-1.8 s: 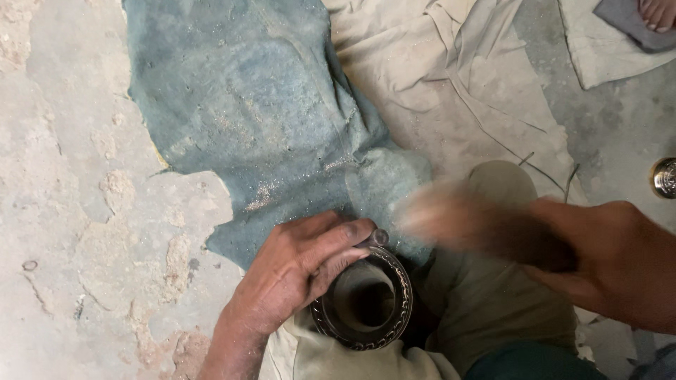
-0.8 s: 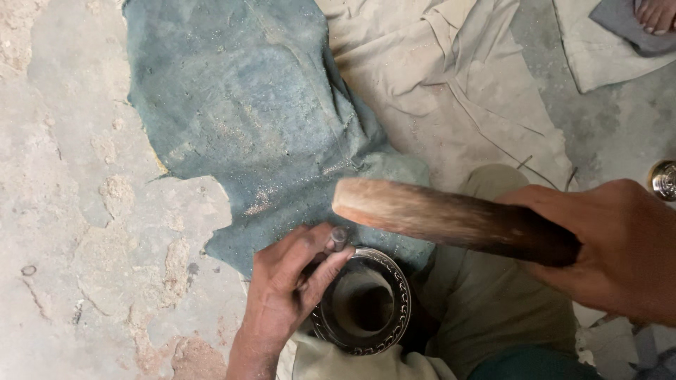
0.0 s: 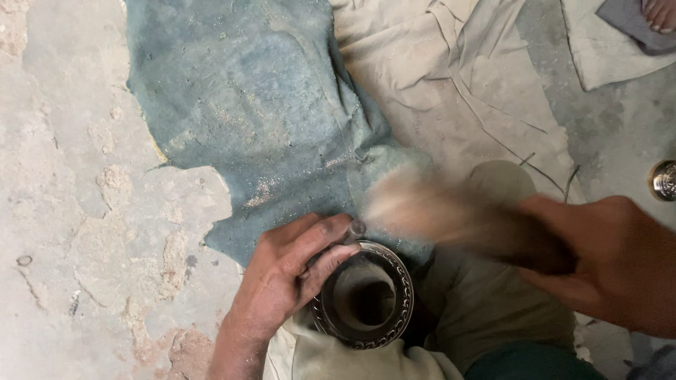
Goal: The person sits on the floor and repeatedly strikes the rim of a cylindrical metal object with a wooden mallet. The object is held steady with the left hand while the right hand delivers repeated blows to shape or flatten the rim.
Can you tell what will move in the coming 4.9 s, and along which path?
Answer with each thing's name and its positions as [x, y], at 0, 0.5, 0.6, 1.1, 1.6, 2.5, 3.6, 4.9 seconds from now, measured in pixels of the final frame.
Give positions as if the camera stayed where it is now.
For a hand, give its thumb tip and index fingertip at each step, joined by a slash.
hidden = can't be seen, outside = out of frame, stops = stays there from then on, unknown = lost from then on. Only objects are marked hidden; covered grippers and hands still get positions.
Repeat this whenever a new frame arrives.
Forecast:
wooden mallet stick: [472, 226] [459, 235] [498, 218] [462, 236] [505, 201] [477, 231] [479, 238] [533, 209]
small metal chisel: [354, 231] [353, 234] [360, 232] [358, 234] [350, 219] hidden hidden [383, 228]
left hand: [355, 251]/[349, 224] [357, 253]/[354, 223] [358, 254]/[356, 224] [360, 252]/[363, 222] [360, 245]/[350, 217] [365, 250]/[366, 228] [372, 252]/[371, 229] [379, 243]/[387, 214]
right hand: [520, 278]/[508, 230] [522, 285]/[505, 227] [516, 278]/[510, 228] [518, 279]/[512, 234] [531, 266]/[532, 221] [527, 270]/[520, 222] [537, 274]/[529, 222] [531, 257]/[547, 215]

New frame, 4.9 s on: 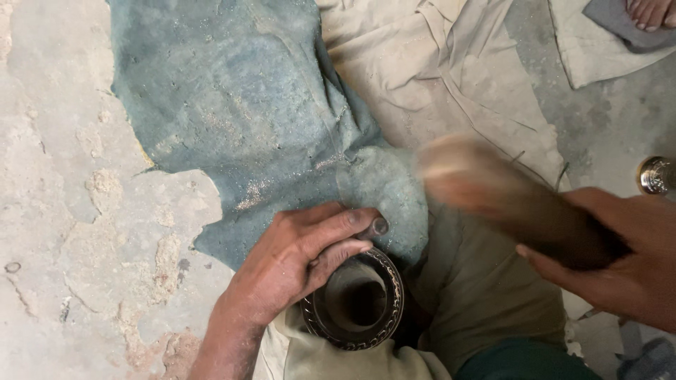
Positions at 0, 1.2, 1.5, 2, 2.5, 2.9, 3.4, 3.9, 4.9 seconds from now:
wooden mallet stick: [523, 207] [481, 196] [494, 170] [502, 144] [427, 191] [422, 178] [429, 150] [518, 101] [409, 244]
small metal chisel: [374, 229] [347, 218] [340, 218] [330, 220] [324, 219] [319, 225] [304, 227] [305, 226] [336, 231]
left hand: [370, 244]/[378, 215] [352, 243]/[355, 212] [343, 246]/[342, 209] [332, 249]/[326, 211] [329, 248]/[324, 209] [325, 253]/[320, 216] [315, 257]/[301, 221] [316, 255]/[304, 220] [322, 254]/[339, 218]
right hand: [521, 255]/[536, 213] [519, 252]/[523, 210] [514, 254]/[510, 206] [490, 233]/[494, 187] [486, 240]/[477, 203] [481, 232]/[477, 201] [465, 232]/[466, 194] [460, 183]/[462, 170] [391, 318]/[383, 267]

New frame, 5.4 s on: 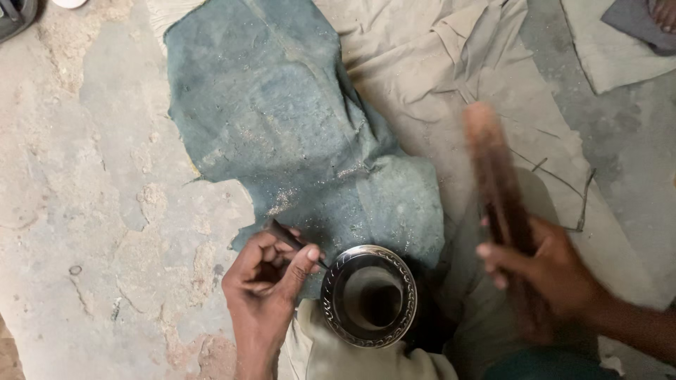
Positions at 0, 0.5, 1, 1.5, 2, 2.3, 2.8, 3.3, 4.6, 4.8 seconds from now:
wooden mallet stick: [508, 220] [533, 199] [404, 194] [429, 204] [488, 171] [450, 204] [438, 196] [457, 199] [468, 213] [489, 192]
small metal chisel: [295, 242] [309, 260] [290, 269] [309, 240] [341, 236] [342, 234] [344, 237] [352, 235] [360, 235] [364, 233]
left hand: [311, 250]/[299, 241] [324, 272]/[315, 249] [314, 275]/[300, 262] [330, 247]/[318, 231] [351, 255]/[341, 233] [353, 253]/[339, 230] [353, 257]/[340, 244] [356, 257]/[348, 229] [361, 258]/[361, 230] [361, 257]/[361, 229]
right hand: [481, 248]/[483, 236] [529, 278]/[520, 223] [412, 262]/[406, 224] [427, 272]/[430, 239] [531, 230]/[520, 192] [528, 216]/[500, 177] [512, 218]/[490, 175] [527, 227]/[509, 181] [528, 232]/[513, 189] [530, 234]/[518, 183]

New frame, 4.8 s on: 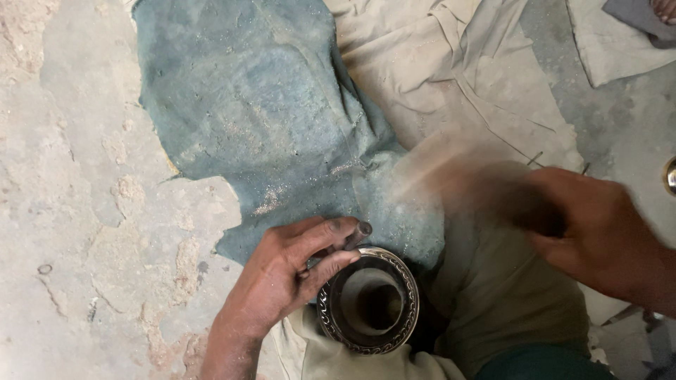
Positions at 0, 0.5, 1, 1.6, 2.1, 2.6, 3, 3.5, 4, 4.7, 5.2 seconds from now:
wooden mallet stick: [486, 188] [491, 178] [478, 199] [476, 202] [528, 176] [480, 207] [493, 199] [460, 186] [482, 171] [462, 204] [467, 194]
small metal chisel: [359, 233] [346, 225] [350, 234] [359, 235] [370, 236] [368, 239] [378, 238] [346, 236] [353, 234] [355, 238] [363, 233]
left hand: [356, 259]/[356, 229] [359, 249]/[345, 226] [364, 251]/[355, 224] [368, 254]/[363, 228] [371, 255]/[370, 227] [372, 255]/[373, 228] [373, 254]/[375, 230] [357, 250]/[347, 234] [359, 252]/[352, 225] [362, 255]/[358, 224] [363, 255]/[363, 224]
right hand: [527, 232]/[517, 179] [539, 216]/[536, 178] [550, 214]/[532, 169] [558, 208]/[548, 176] [557, 204]/[557, 172] [562, 200]/[556, 179] [566, 209]/[554, 172] [540, 194]/[527, 161] [532, 201]/[529, 166] [532, 207]/[531, 183] [531, 209]/[518, 170]

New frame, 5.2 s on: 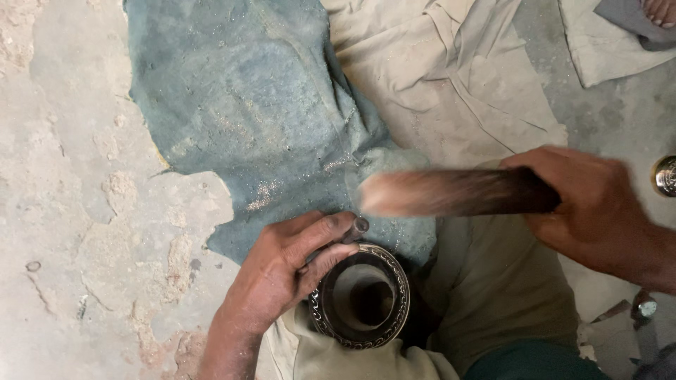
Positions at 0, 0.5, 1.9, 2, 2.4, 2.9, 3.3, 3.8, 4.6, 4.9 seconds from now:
wooden mallet stick: [459, 192] [574, 138] [439, 169] [431, 202] [437, 179] [428, 203] [438, 209] [483, 183] [540, 117] [442, 199]
small metal chisel: [356, 229] [361, 229] [327, 233] [326, 238] [330, 231] [331, 234] [336, 236] [358, 218] [357, 223] [345, 225]
left hand: [355, 251]/[356, 221] [356, 251]/[360, 222] [333, 256]/[321, 224] [333, 255]/[322, 226] [332, 258]/[322, 223] [334, 258]/[328, 224] [337, 259]/[335, 224] [360, 243]/[360, 207] [354, 247]/[358, 214] [352, 246]/[352, 212]
right hand: [523, 207]/[510, 169] [522, 207]/[520, 183] [498, 208]/[482, 172] [504, 211]/[484, 176] [503, 214]/[491, 183] [494, 215]/[481, 186] [514, 216]/[505, 196] [523, 216]/[522, 177] [508, 208]/[514, 183] [510, 211]/[502, 182]

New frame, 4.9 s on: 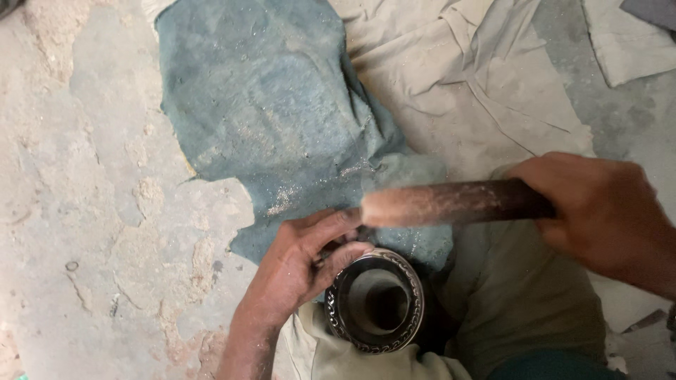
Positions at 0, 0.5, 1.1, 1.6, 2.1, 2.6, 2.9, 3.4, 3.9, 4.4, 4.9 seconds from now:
wooden mallet stick: [459, 203] [473, 157] [507, 113] [442, 186] [452, 182] [386, 197] [423, 202] [462, 185] [500, 169] [457, 227] [455, 225]
small metal chisel: [361, 229] [355, 225] [349, 231] [349, 232] [294, 265] [306, 297] [316, 274] [337, 230] [345, 232] [352, 237] [354, 239]
left hand: [368, 250]/[369, 217] [359, 253]/[357, 219] [352, 259]/[351, 223] [353, 258]/[352, 224] [311, 281]/[301, 257] [316, 313]/[317, 288] [330, 292]/[325, 263] [350, 250]/[339, 231] [358, 251]/[341, 239] [361, 253]/[350, 228] [363, 254]/[355, 231]
right hand: [531, 216]/[521, 185] [516, 207]/[505, 174] [491, 206]/[496, 180] [504, 211]/[495, 183] [486, 239]/[480, 212] [398, 258]/[392, 233] [412, 274]/[413, 248] [488, 279]/[492, 208] [513, 272]/[519, 222] [542, 274]/[523, 237] [518, 274]/[506, 221]

